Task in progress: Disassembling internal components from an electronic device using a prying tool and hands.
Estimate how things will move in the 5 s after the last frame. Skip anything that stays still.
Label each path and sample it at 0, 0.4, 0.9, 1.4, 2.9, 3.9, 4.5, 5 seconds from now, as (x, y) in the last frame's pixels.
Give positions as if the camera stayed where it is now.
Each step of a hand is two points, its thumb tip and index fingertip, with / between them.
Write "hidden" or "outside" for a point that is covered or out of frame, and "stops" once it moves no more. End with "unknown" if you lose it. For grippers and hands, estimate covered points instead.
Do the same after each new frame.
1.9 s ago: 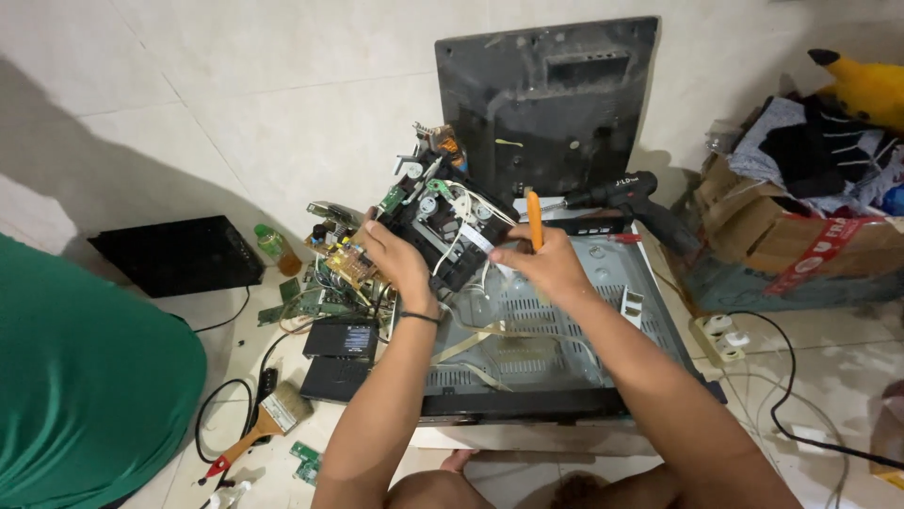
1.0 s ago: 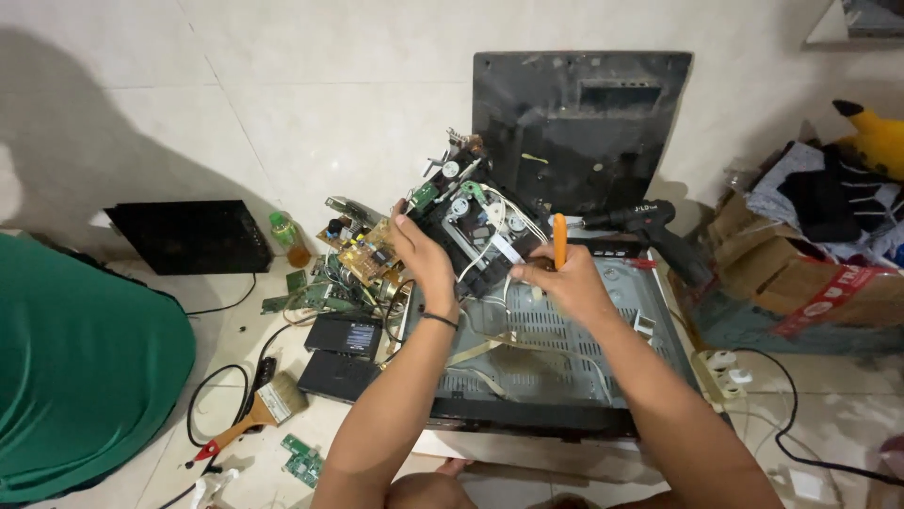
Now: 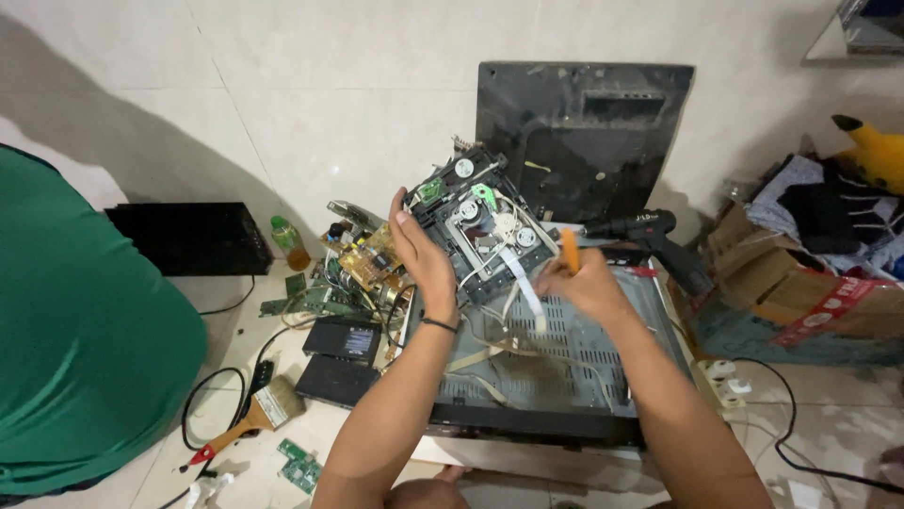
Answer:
black optical disc drive mechanism: (476, 225) (502, 251) (494, 253) (494, 259) (505, 265) (515, 260) (510, 255) (509, 255)
small orange-handled brush: (571, 260) (593, 246) (571, 260) (586, 250) (559, 265) (562, 249) stops
left hand: (398, 215)/(396, 187) (434, 210)/(439, 184) (431, 212)/(439, 190) (433, 214)/(441, 196) (461, 214)/(466, 198) (461, 211)/(471, 189) (453, 204)/(464, 179) (457, 200)/(466, 177)
right hand: (527, 282)/(537, 279) (556, 244)/(561, 241) (546, 267)/(548, 261) (557, 251)/(558, 250) (545, 260)/(549, 268) (542, 240)/(549, 268) (539, 248)/(547, 269) (535, 252)/(549, 270)

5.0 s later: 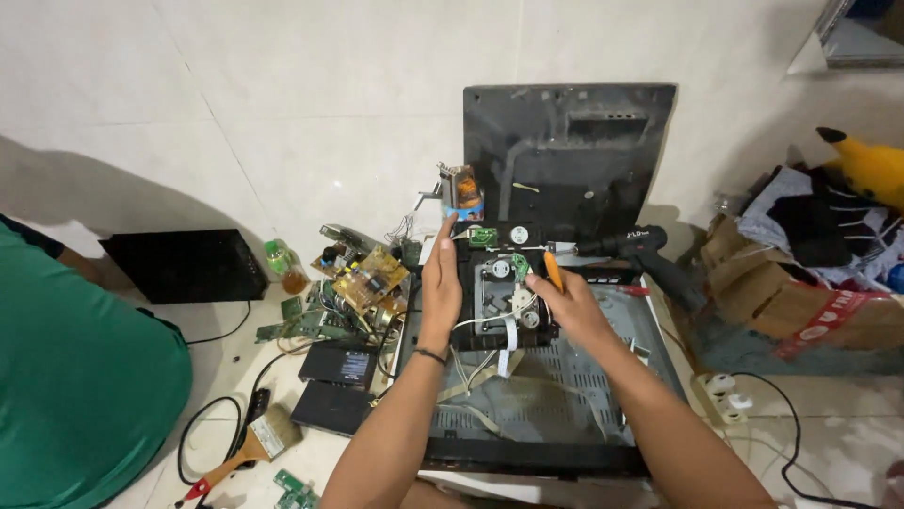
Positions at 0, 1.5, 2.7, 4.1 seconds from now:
small orange-handled brush: (555, 277) (541, 298) (543, 302) (564, 283)
left hand: (444, 233)/(454, 208) (462, 251)/(460, 215) (467, 255)/(465, 220) (468, 254)/(469, 221)
right hand: (527, 281)/(542, 299) (495, 327)/(540, 285) (493, 324)/(547, 288) (521, 286)/(553, 262)

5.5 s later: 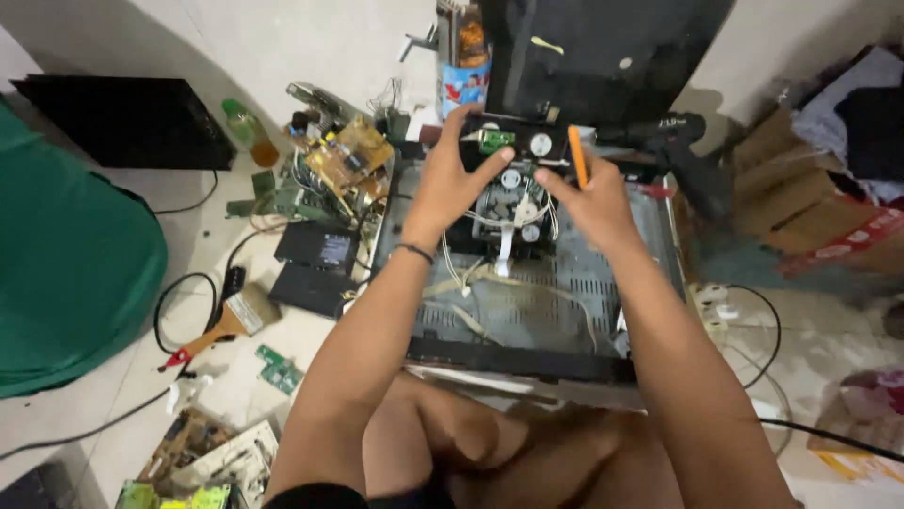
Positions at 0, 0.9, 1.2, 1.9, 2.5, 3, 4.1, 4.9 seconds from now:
black optical disc drive mechanism: (511, 194) (512, 191) (512, 191) (508, 203) (507, 203) (507, 201) (508, 202) (510, 213)
left hand: (513, 148)/(478, 104) (493, 139)/(479, 110) (478, 125)/(482, 108) (467, 134)/(483, 130) (494, 164)/(495, 132) (492, 154)/(491, 113) (497, 164)/(502, 141) (498, 153)/(505, 135)
right hand: (531, 175)/(551, 159) (560, 151)/(568, 153) (559, 148)/(571, 150) (549, 163)/(559, 159) (555, 160)/(565, 162) (548, 156)/(562, 160) (549, 159)/(572, 178) (554, 147)/(568, 189)

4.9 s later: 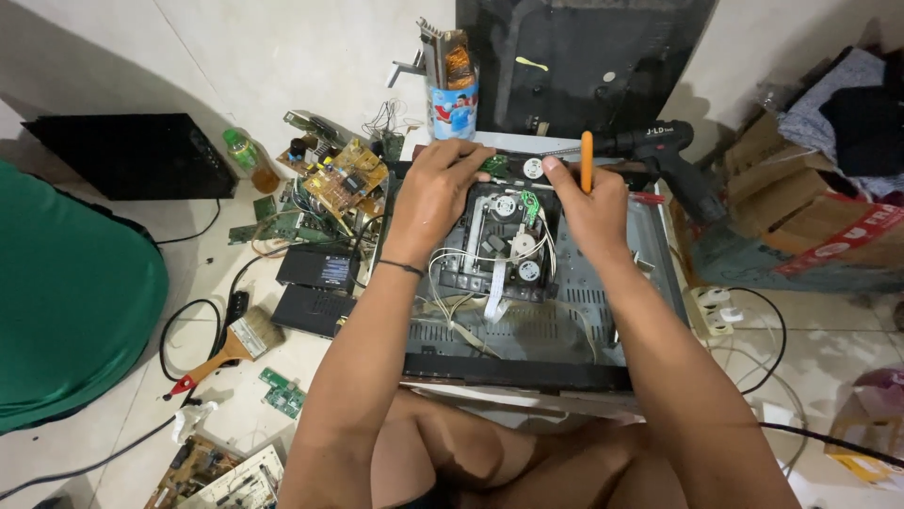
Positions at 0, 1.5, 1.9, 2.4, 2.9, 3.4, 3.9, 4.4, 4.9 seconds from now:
left hand: (489, 168)/(495, 150) (491, 189)/(491, 153) (484, 189)/(487, 140) stops
right hand: (545, 160)/(561, 201) (539, 164)/(551, 187) (544, 164)/(549, 174) stops

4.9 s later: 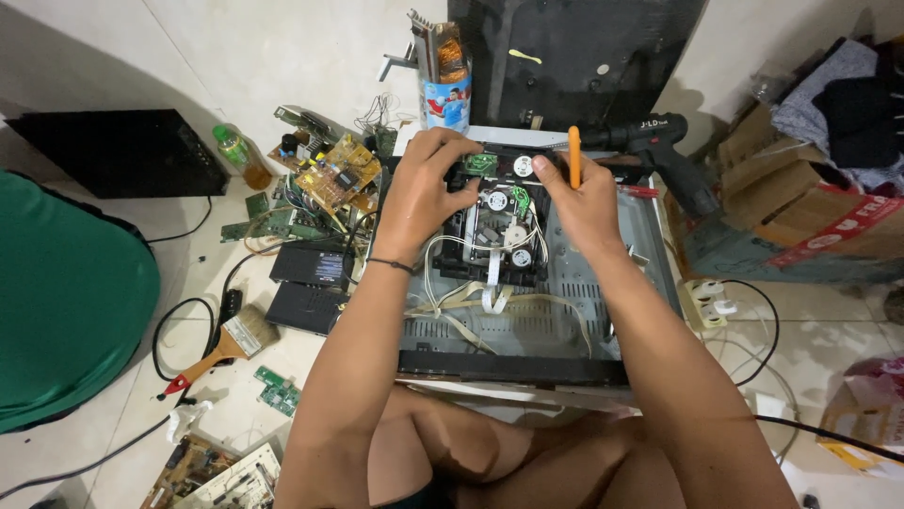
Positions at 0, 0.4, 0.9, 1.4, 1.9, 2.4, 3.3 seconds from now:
black optical disc drive mechanism: (494, 216) (495, 215) (495, 216) (495, 216) (496, 214) (475, 196) (466, 194)
small orange-handled brush: (575, 167) (574, 167) (575, 166) (575, 168) (585, 159) (586, 171) (548, 203)
left hand: (472, 181)/(480, 148) (471, 178)/(480, 151) (475, 183)/(479, 153) (477, 184)/(480, 151) (479, 153)/(467, 152) (461, 129)/(433, 134) (447, 128)/(417, 134)
right hand: (534, 162)/(543, 173) (533, 162)/(542, 171) (534, 164)/(542, 171) (535, 162)/(542, 176) (562, 151)/(555, 176) (566, 154)/(566, 128) (530, 204)/(537, 211)

